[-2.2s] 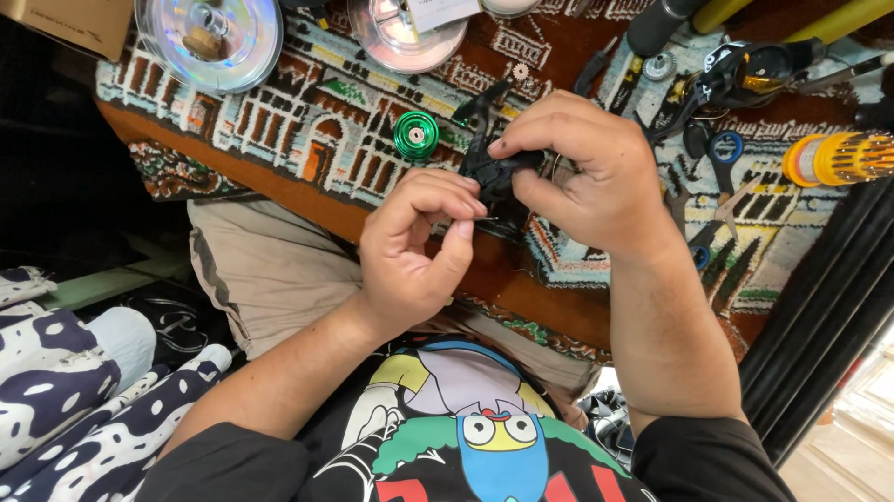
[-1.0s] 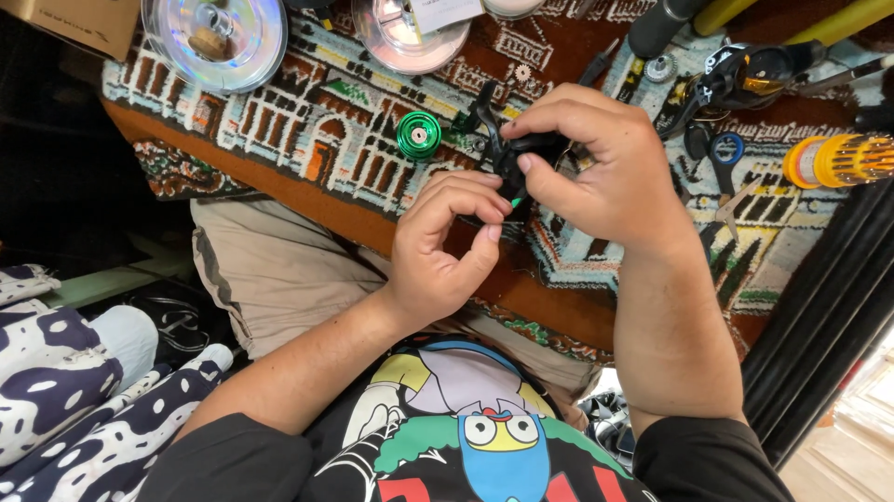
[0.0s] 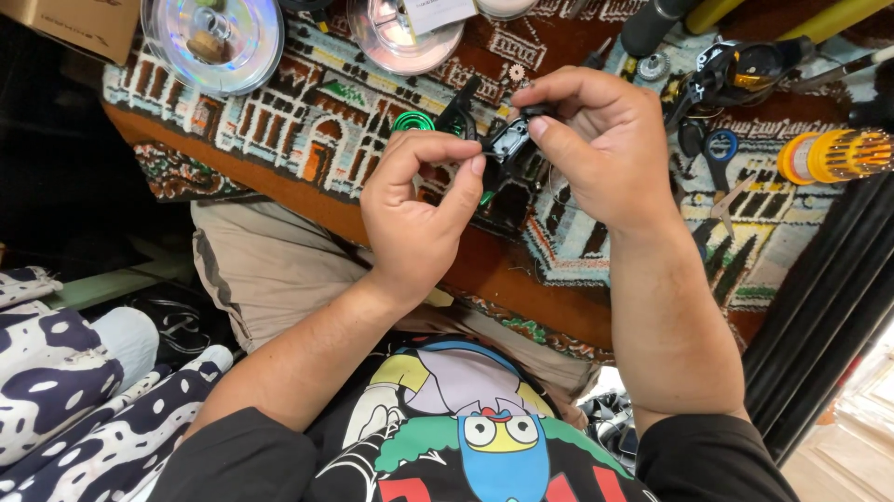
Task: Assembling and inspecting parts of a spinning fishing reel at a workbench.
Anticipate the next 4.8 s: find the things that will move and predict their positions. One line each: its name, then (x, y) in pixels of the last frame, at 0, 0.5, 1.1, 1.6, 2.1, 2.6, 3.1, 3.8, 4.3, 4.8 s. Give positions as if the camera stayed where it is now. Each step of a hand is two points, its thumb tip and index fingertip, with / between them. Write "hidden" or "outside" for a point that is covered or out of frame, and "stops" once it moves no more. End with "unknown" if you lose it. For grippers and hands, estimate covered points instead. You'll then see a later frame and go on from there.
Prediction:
black and green spinning reel body: (500, 158) (497, 152) (501, 151) (514, 131) (470, 148) (447, 171) (442, 206) (434, 177) (429, 178) (430, 184)
small black bail arm with wire: (536, 110) (534, 107) (542, 98) (590, 70) (539, 107) (516, 104) hidden hidden (501, 115) (524, 108)
left hand: (477, 165)/(472, 157) (503, 164)/(497, 154) (526, 172)/(516, 124) (509, 205)/(450, 141) (483, 166)/(484, 105) (458, 189)/(462, 143) (463, 218)/(458, 185) (460, 190)/(452, 164) (442, 186)/(452, 158) (445, 189)/(452, 161)
right hand: (541, 130)/(530, 98) (539, 128)/(529, 93) (544, 116)/(537, 84) (586, 89)/(590, 53) (539, 127)/(536, 93) (516, 121)/(506, 87) (497, 104)/(487, 94) (464, 106)/(455, 89) (480, 112)/(483, 106) (472, 117)/(468, 98)

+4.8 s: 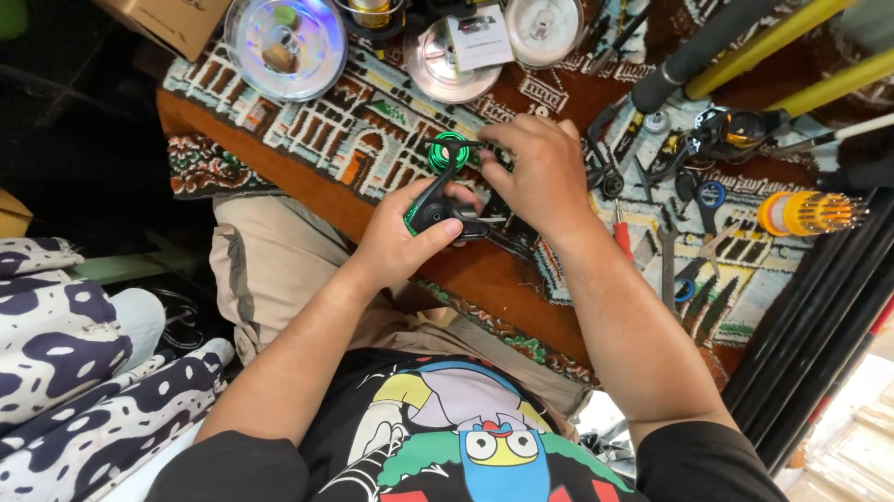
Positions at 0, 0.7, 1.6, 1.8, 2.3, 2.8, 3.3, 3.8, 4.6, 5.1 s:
black and green spinning reel body: (443, 213) (470, 217) (505, 219) stops
small black bail arm with wire: (533, 153) (577, 146) (575, 159) (573, 160) (562, 162) (548, 164) (525, 170) stops
tiny metal spring pin: hidden (523, 140) (521, 165) (517, 169) (514, 173) (508, 173) (507, 173) (505, 171) (504, 172) hidden
left hand: (457, 220)/(465, 194) (463, 182)/(489, 186) (511, 178)/(518, 157) (504, 178)/(513, 166) (503, 174)/(511, 176) (499, 176)/(505, 174) stops
right hand: (483, 157)/(482, 140) (532, 147)/(531, 148) (535, 171)/(532, 172) (534, 177)/(530, 175) (561, 184)/(522, 147) (550, 182)/(556, 155) (533, 186)/(524, 155) (537, 185)/(523, 162) stops

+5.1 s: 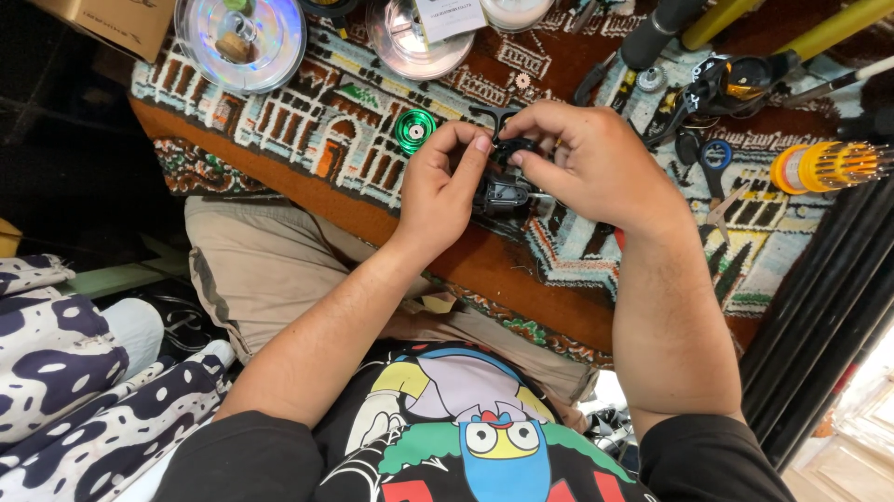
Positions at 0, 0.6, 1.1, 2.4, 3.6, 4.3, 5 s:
black and green spinning reel body: (496, 194) (500, 192) (502, 189) (491, 167) (494, 164) (494, 165) (494, 171)
left hand: (483, 146)/(490, 147) (483, 144)/(490, 145) (486, 146)/(491, 146) (505, 186)/(482, 135) (505, 181)/(488, 135) (505, 179)/(490, 134) (506, 188)/(495, 156)
right hand: (526, 162)/(509, 138) (513, 162)/(507, 142) (521, 152)/(512, 132) (550, 154)/(537, 139) (556, 166)/(541, 146) (548, 152)/(539, 141) (546, 154)/(540, 143)

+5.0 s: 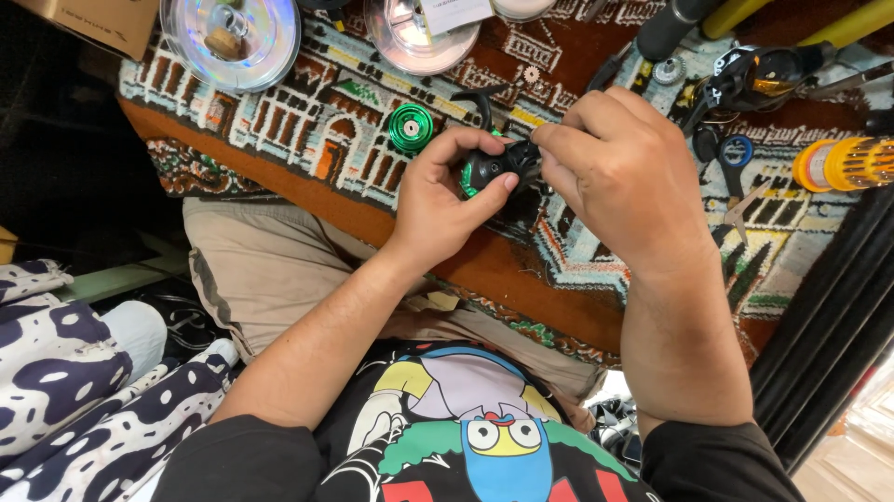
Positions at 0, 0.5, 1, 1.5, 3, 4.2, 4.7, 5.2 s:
small black bail arm with wire: hidden hidden hidden hidden (576, 151) (558, 139) (547, 137) (515, 140)
tiny metal spring pin: hidden hidden hidden hidden (543, 147) hidden (508, 152) (501, 143)
left hand: (508, 185)/(497, 152) (516, 186)/(500, 155) (515, 182)/(500, 150) (511, 182)/(500, 150) (506, 178)/(498, 146) (501, 168)/(502, 158) (496, 160)/(498, 154) (494, 155)/(484, 153)
right hand: (549, 150)/(543, 139) (548, 152)/(535, 138) (549, 153)/(540, 141) (553, 162)/(542, 148) (561, 157)/(554, 141) (535, 157)/(533, 156) (528, 152)/(522, 153) (524, 135)/(513, 129)

